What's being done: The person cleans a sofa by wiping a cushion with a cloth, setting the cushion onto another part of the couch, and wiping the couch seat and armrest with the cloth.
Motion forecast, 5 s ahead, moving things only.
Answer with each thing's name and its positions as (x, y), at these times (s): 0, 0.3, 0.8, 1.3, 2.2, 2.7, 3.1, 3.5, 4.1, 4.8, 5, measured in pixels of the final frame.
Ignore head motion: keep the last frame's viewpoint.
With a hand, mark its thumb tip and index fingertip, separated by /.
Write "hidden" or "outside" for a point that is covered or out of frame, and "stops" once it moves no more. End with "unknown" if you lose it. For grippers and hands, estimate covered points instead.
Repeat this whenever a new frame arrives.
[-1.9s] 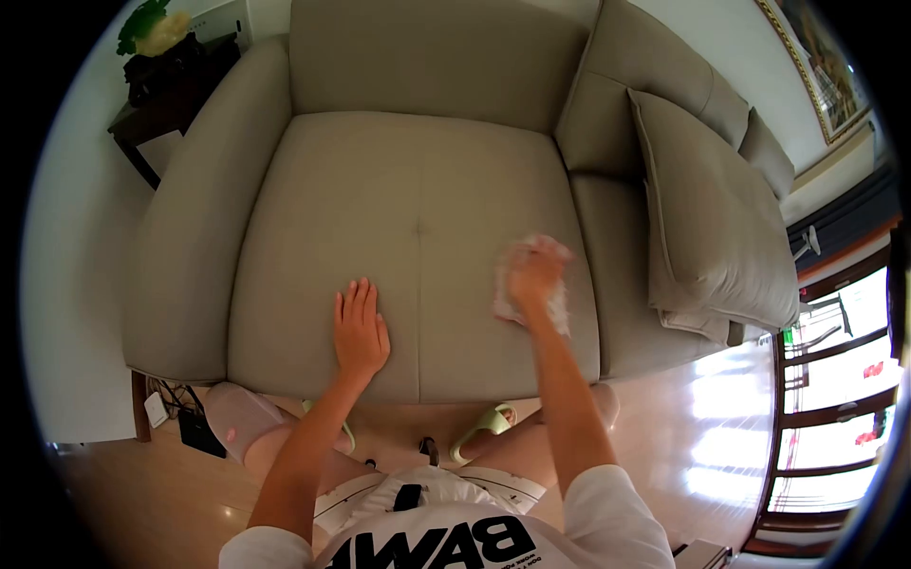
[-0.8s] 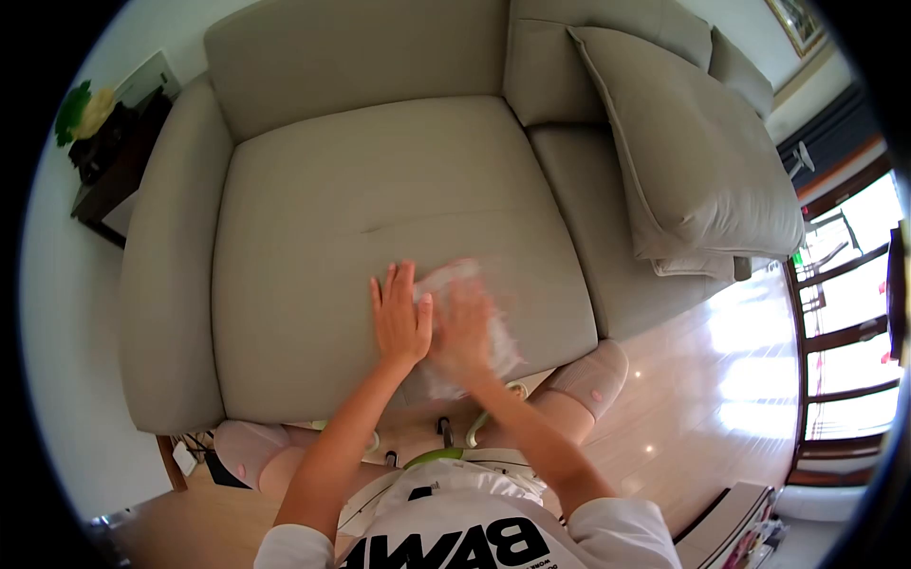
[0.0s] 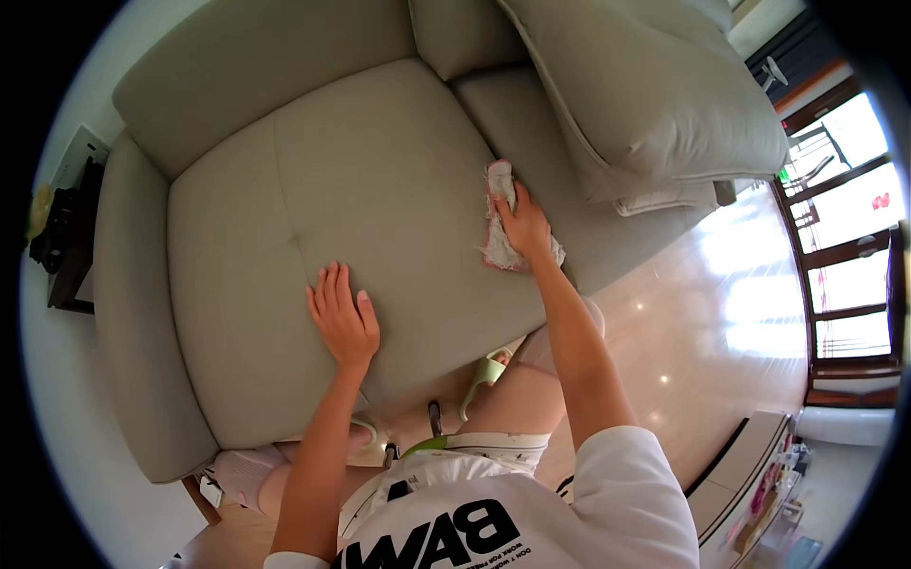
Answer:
white cloth with pink edging: (510, 223) (530, 286) (398, 368) (521, 305) (443, 350) (504, 290) (417, 338) (383, 255) (432, 211) (334, 348) (322, 290)
left hand: (359, 293)/(343, 267) (356, 297)/(344, 271) (350, 310)/(347, 284) (350, 312)/(348, 286) unknown
right hand: (498, 197)/(516, 183) (527, 262)/(552, 255) (355, 379)/(396, 345) (528, 287)/(571, 302) (407, 347)/(468, 334) (477, 266)/(516, 248) (406, 346)/(401, 309) (349, 247)/(361, 209) (400, 203)/(432, 172) (331, 361)/(303, 328) (300, 296)/(296, 252)

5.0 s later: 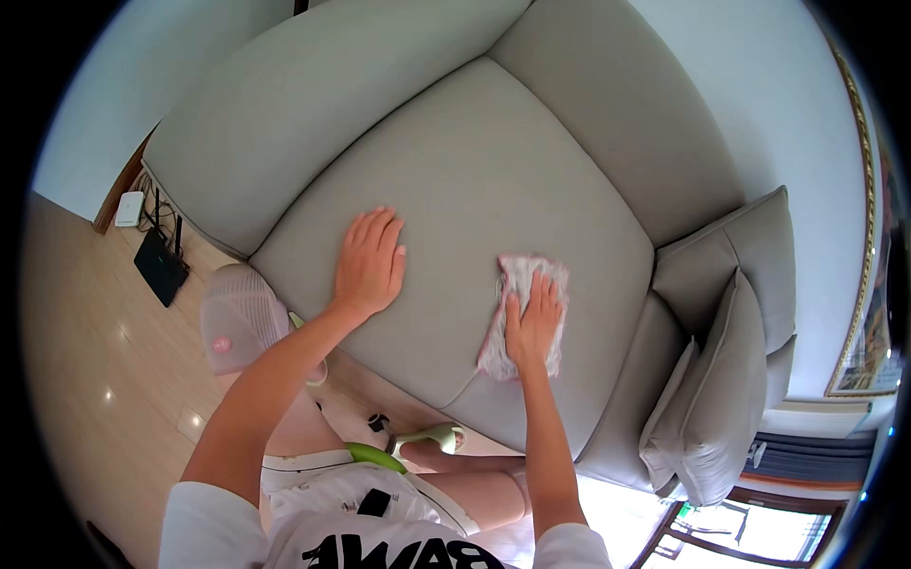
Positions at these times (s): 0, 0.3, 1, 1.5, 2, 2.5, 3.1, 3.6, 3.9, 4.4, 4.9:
white cloth with pink edging: (524, 316) (500, 285) (470, 220) (400, 288) (463, 223) (388, 226) (423, 132) (328, 253) (376, 320) (354, 326) (323, 310)
left hand: (399, 248)/(399, 222) (397, 247)/(397, 222) (399, 251)/(395, 215) (387, 259)/(382, 242) (497, 256)/(505, 213) (414, 262)/(421, 214) (445, 142)/(448, 113) (358, 270)/(341, 224) (403, 346)/(400, 300) (382, 333)/(338, 301) (300, 294)/(289, 296)
right hand: (509, 298)/(538, 273) (479, 262)/(522, 245) (449, 199)/(484, 176) (403, 285)/(402, 259) (538, 309)/(561, 296) (545, 313)/(562, 299) (542, 316)/(559, 300) (547, 314)/(562, 300) stops

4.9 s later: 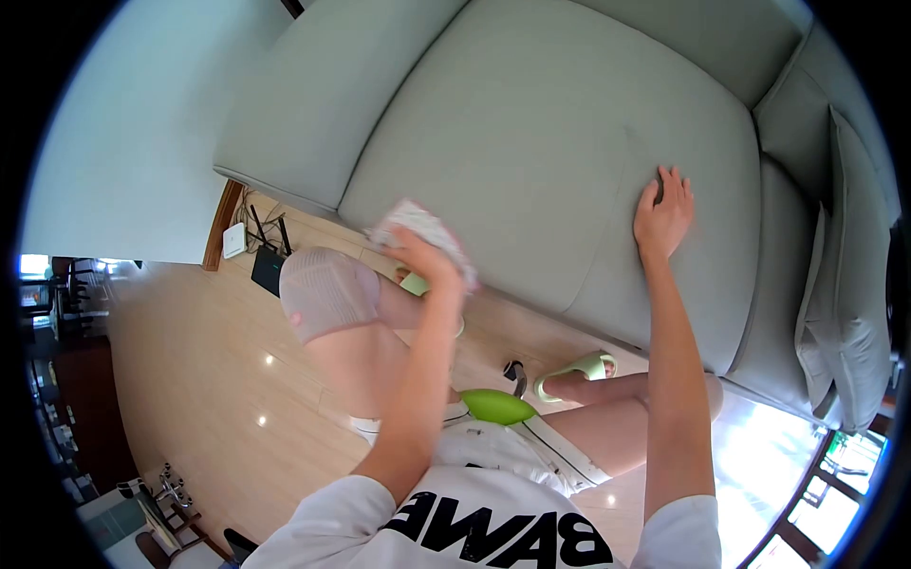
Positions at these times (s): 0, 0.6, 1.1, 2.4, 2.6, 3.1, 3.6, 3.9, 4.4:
white cloth with pink edging: (424, 242) (377, 235) (486, 273) (526, 295) (470, 250) (616, 259) (515, 128) (660, 241) (608, 151)
left hand: (393, 228)/(390, 241) (344, 219)/(363, 197) (460, 261)/(463, 258) (550, 322)/(539, 295) (471, 238)/(454, 207) (625, 298)/(638, 257) (551, 126)/(529, 90) (673, 280)/(688, 229) (633, 165)/(625, 122)
right hand: (655, 184)/(664, 167) (657, 182)/(664, 167) (658, 186)/(663, 171) (656, 188)/(661, 170) (695, 252)/(701, 230) (710, 266)/(719, 247) (711, 270)/(720, 252) stops

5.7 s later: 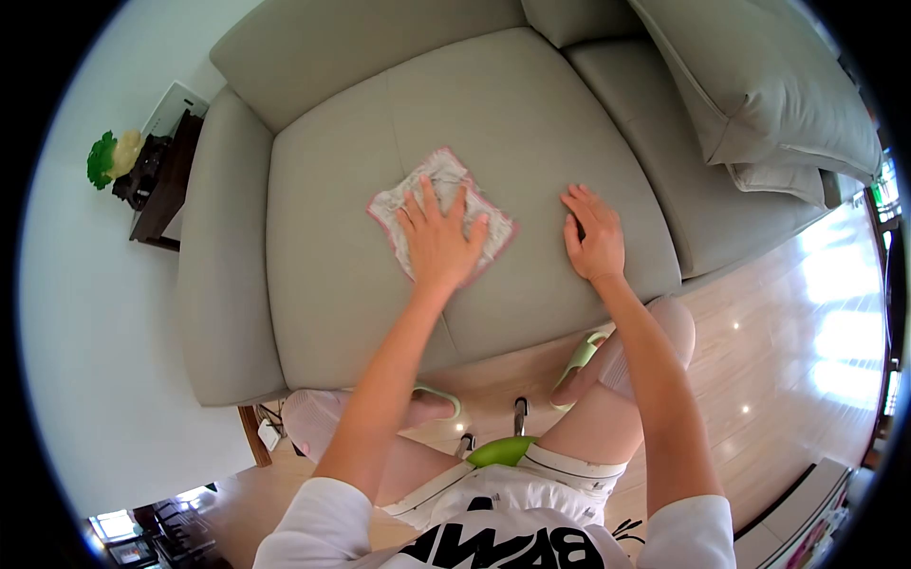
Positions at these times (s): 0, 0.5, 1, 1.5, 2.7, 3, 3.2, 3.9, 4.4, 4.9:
white cloth with pink edging: (440, 218) (461, 274) (465, 175) (495, 294) (473, 241) (536, 137) (543, 169) (620, 213) (542, 300) (552, 312)
left hand: (481, 219)/(458, 185) (480, 283)/(421, 253) (487, 166)/(435, 133) (528, 305)/(477, 244) (367, 280)/(344, 251) (364, 282)/(344, 254) stops
right hand: (572, 217)/(566, 198) (573, 217)/(565, 199) (573, 217)/(568, 199) (558, 241)/(544, 221) (428, 262)/(424, 217) (494, 131)/(513, 102) (493, 168)/(516, 131) (586, 193)/(615, 168) (507, 310)/(524, 271) (560, 299)/(607, 326)

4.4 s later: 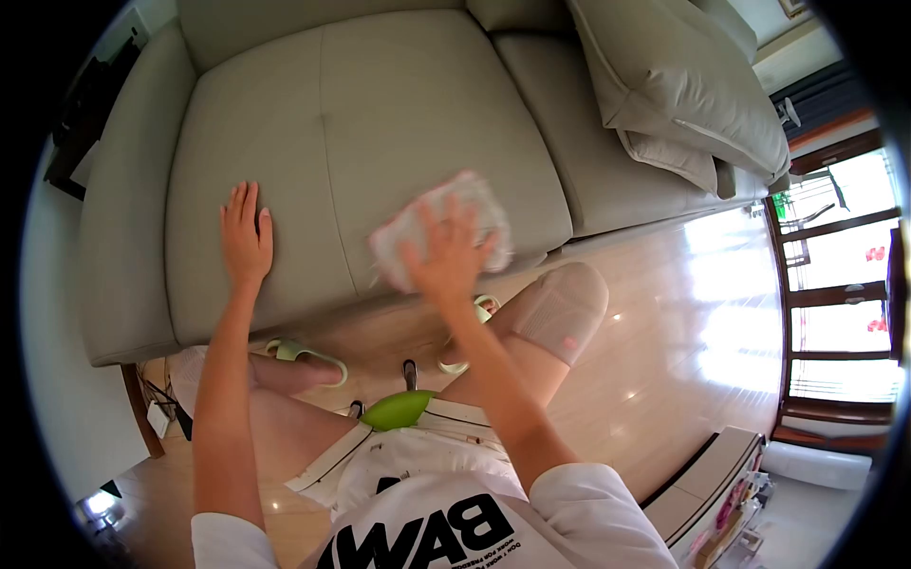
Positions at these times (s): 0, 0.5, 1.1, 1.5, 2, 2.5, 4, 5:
white cloth with pink edging: (441, 232) (448, 250) (542, 234) (320, 287) (243, 332) (123, 352) (94, 242) (91, 296)
left hand: (262, 210)/(254, 184) (261, 208)/(253, 183) (261, 209)/(251, 186) (266, 212)/(252, 188) (231, 301)/(248, 294) (76, 348)/(70, 345) (65, 307)/(68, 289) (98, 298)/(78, 266)
right hand: (406, 242)/(426, 203) (458, 235)/(501, 268) (564, 225)/(553, 223) (325, 270)/(370, 295) (225, 291)/(221, 291) (127, 379)/(121, 328) (84, 264)/(83, 226) (91, 283)/(81, 261)

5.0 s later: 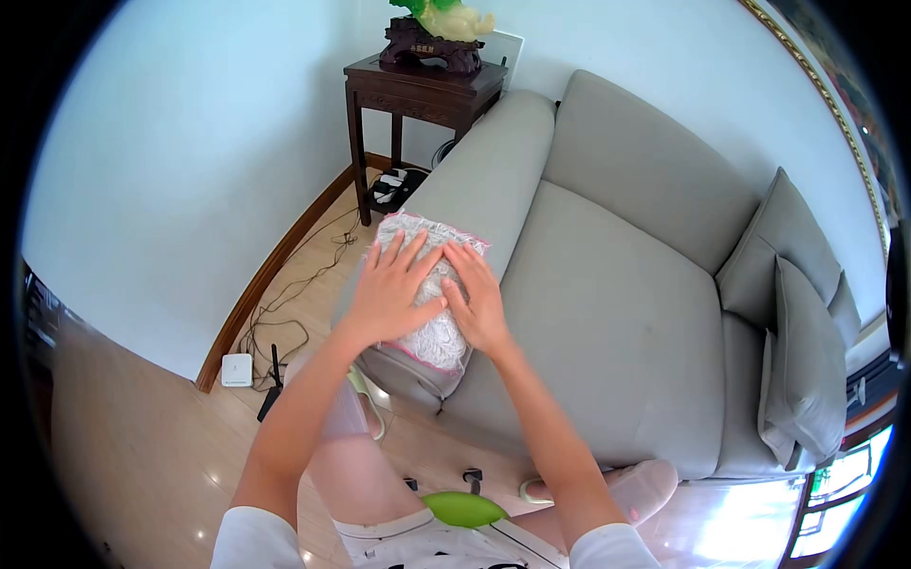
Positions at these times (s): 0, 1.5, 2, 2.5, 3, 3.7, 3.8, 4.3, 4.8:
white cloth with pink edging: (427, 289) (387, 309) (416, 292) (502, 171) (443, 348) (516, 202) (511, 219) (415, 312) (426, 310)
left hand: (435, 302)/(435, 245) (352, 275)/(357, 241) (437, 321)/(463, 295) (528, 184)/(534, 168) (457, 399)/(461, 380) (526, 234)/(524, 222) (522, 249)/(518, 238) (424, 358)/(440, 335) (398, 301)/(400, 279)
right hand: (445, 283)/(448, 249) (463, 283)/(465, 268) (521, 310)/(526, 300) (533, 307)/(544, 296) (537, 313)/(540, 305) stops

